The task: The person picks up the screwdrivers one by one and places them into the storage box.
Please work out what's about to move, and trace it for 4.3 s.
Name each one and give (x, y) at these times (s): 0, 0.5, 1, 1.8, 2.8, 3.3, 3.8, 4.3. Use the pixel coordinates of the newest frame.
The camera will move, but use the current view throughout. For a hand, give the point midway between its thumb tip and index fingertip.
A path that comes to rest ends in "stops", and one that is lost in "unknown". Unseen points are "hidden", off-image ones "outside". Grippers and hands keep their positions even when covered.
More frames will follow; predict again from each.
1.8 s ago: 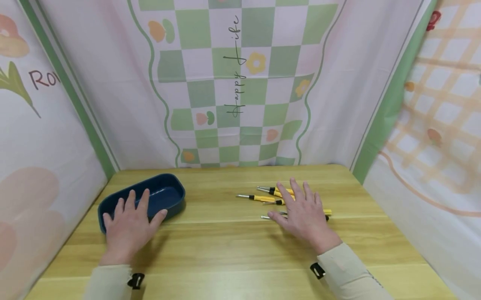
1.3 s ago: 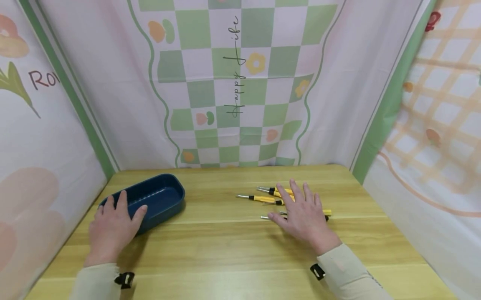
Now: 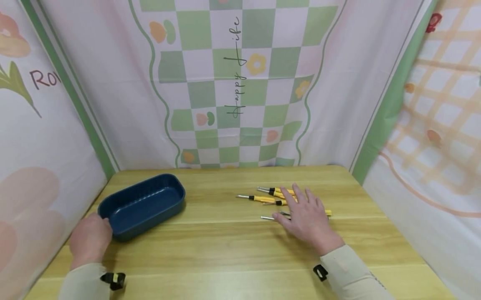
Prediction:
dark blue storage box: (142, 206) (145, 207) (151, 208) (162, 211) (173, 216) (175, 218) (177, 220) (179, 221)
black-handled screwdriver: (271, 218) (271, 218) (271, 218) (271, 218) (271, 218) (271, 218) (290, 226) (291, 227)
left hand: (112, 223) (113, 221) (119, 219) (131, 218) (142, 220) (144, 220) (146, 222) (147, 222)
right hand: (288, 200) (290, 201) (291, 202) (292, 204) (294, 211) (294, 214) (297, 219) (298, 222)

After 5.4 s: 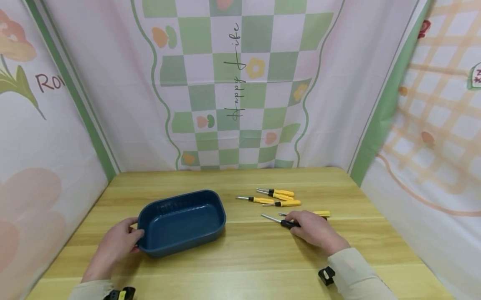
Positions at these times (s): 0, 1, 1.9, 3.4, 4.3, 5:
dark blue storage box: (182, 222) (192, 223) (208, 225) (229, 231) (239, 236) (242, 237)
black-handled screwdriver: (286, 223) (282, 218) (282, 212) (268, 209) (256, 213) (249, 217)
left hand: (151, 223) (161, 224) (177, 223) (198, 224) (208, 227) (211, 228)
right hand: (298, 226) (294, 221) (292, 215) (278, 211) (268, 213) (261, 215)

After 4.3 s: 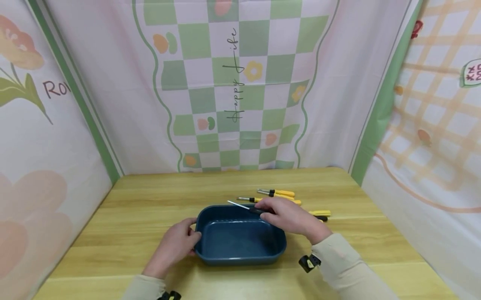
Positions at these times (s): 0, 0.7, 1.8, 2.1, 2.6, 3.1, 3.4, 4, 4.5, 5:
black-handled screwdriver: (255, 210) (249, 214) (243, 221) (242, 224) (241, 226) stops
right hand: (268, 212) (262, 214) (257, 220) (256, 223) (255, 224) (255, 223) (255, 223) (256, 222) stops

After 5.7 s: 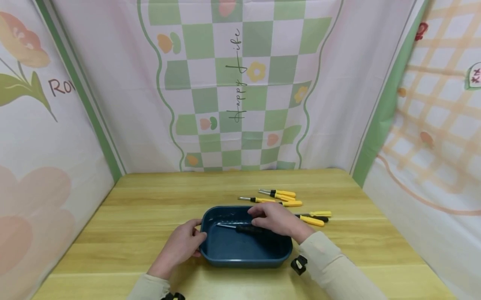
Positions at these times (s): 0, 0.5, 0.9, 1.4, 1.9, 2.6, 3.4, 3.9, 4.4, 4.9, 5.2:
right hand: (260, 217) (263, 213) (271, 207) (288, 193) (299, 190) (306, 197) (310, 205) (310, 214) (310, 218) (310, 221) (311, 224)

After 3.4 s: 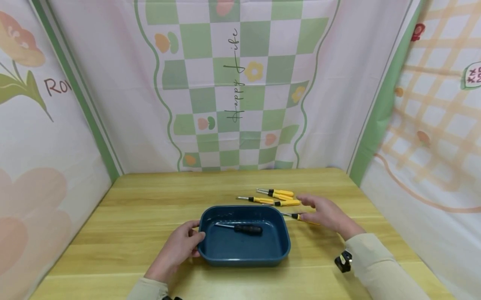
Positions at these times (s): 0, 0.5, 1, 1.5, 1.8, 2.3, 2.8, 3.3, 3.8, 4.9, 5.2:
yellow screwdriver with black collar: (299, 217) (299, 218) (299, 219) (298, 221) (298, 223) (298, 222) (298, 221) (297, 213) (294, 207) (281, 204) (276, 206)
right hand: (308, 205) (308, 213) (308, 217) (308, 221) (309, 224) (309, 224) (308, 222) (308, 213) (305, 206) (290, 203) (286, 204)

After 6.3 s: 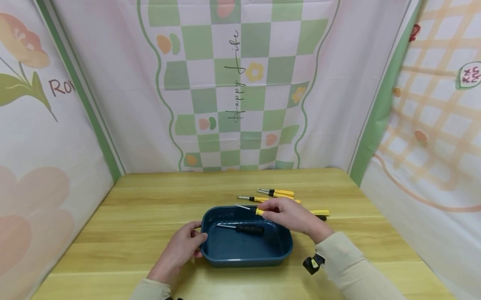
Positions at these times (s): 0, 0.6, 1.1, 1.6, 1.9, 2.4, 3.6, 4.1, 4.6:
yellow screwdriver with black collar: (259, 212) (252, 218) (248, 225) (246, 230) (246, 232) (245, 232) (245, 231) (247, 235) (247, 235)
right hand: (270, 211) (262, 217) (259, 223) (258, 228) stops

